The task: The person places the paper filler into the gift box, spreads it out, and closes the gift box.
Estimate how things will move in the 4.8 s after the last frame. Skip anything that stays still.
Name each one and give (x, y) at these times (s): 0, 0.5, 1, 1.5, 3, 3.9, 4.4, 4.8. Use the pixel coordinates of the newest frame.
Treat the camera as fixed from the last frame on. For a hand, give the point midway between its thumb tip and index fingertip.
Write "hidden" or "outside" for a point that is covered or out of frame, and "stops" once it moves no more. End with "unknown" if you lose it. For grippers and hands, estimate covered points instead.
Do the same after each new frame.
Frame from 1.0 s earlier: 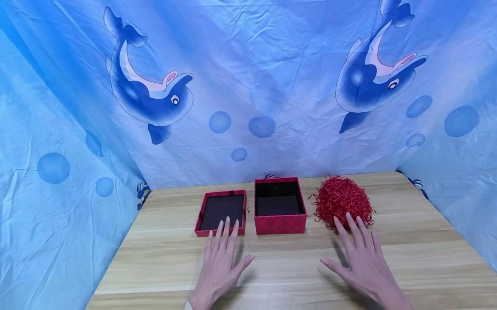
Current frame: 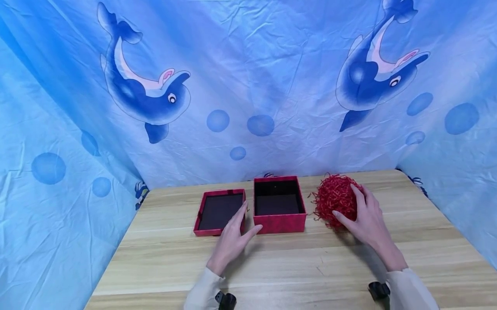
red shredded paper filler: (338, 201) (336, 200) (335, 199) (336, 199) (336, 189) (302, 179) (284, 183) (278, 186)
right hand: (341, 200) (337, 196) (336, 201) (342, 201) (344, 190) (309, 180) (290, 181) (280, 181)

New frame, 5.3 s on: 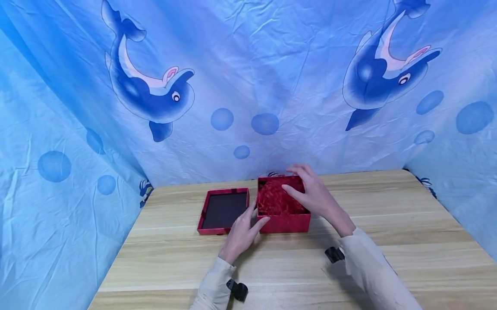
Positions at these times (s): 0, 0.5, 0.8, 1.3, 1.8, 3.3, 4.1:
right hand: (281, 180) (278, 199) (273, 209) (269, 214) (270, 196) (264, 193) (264, 202)

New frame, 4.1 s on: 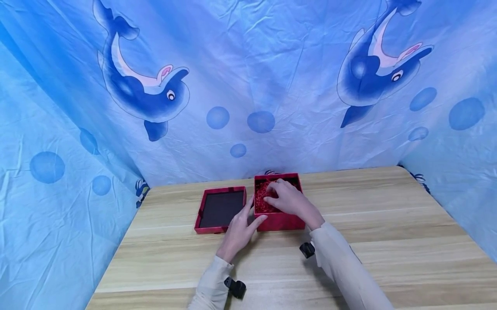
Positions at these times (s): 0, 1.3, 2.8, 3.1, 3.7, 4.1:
red shredded paper filler: (266, 196) (271, 193) (279, 195) stops
left hand: (255, 206) (254, 206) (202, 213) (196, 218) (193, 222) (196, 222)
right hand: (260, 199) (261, 204) (242, 224) (237, 226) (233, 223) (233, 221)

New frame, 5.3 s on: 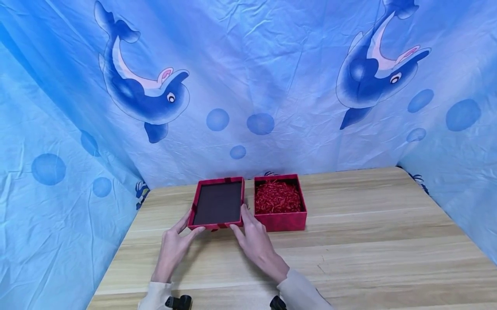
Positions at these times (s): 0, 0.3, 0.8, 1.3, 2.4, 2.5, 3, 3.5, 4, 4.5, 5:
red gift box lid with bow: (217, 203) (218, 201) (231, 195) (249, 190) (274, 186) (275, 186) (278, 186) (278, 182) (279, 173) (275, 172) (280, 178)
left hand: (191, 219) (191, 218) (204, 211) (223, 206) (250, 200) (251, 200) (254, 199) (252, 195) (252, 191) (249, 183) (247, 182)
right hand: (232, 216) (233, 214) (248, 208) (266, 204) (294, 199) (295, 199) (297, 199) (297, 194) (300, 179) (298, 179) (302, 177)

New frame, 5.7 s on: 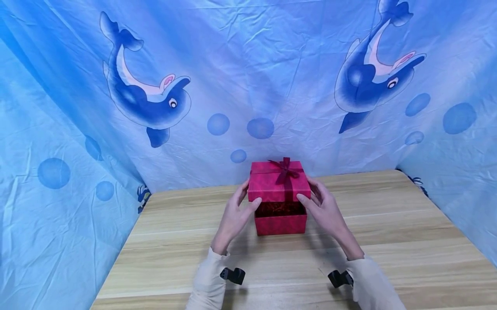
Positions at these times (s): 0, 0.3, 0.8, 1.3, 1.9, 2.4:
red gift box lid with bow: (279, 180) (279, 183) (278, 188) (279, 190) (280, 193) (279, 198)
left hand: (250, 189) (251, 194) (252, 201) (254, 204) (255, 209) (255, 211)
right hand: (298, 186) (297, 191) (296, 197) (297, 200) (297, 204) (296, 208)

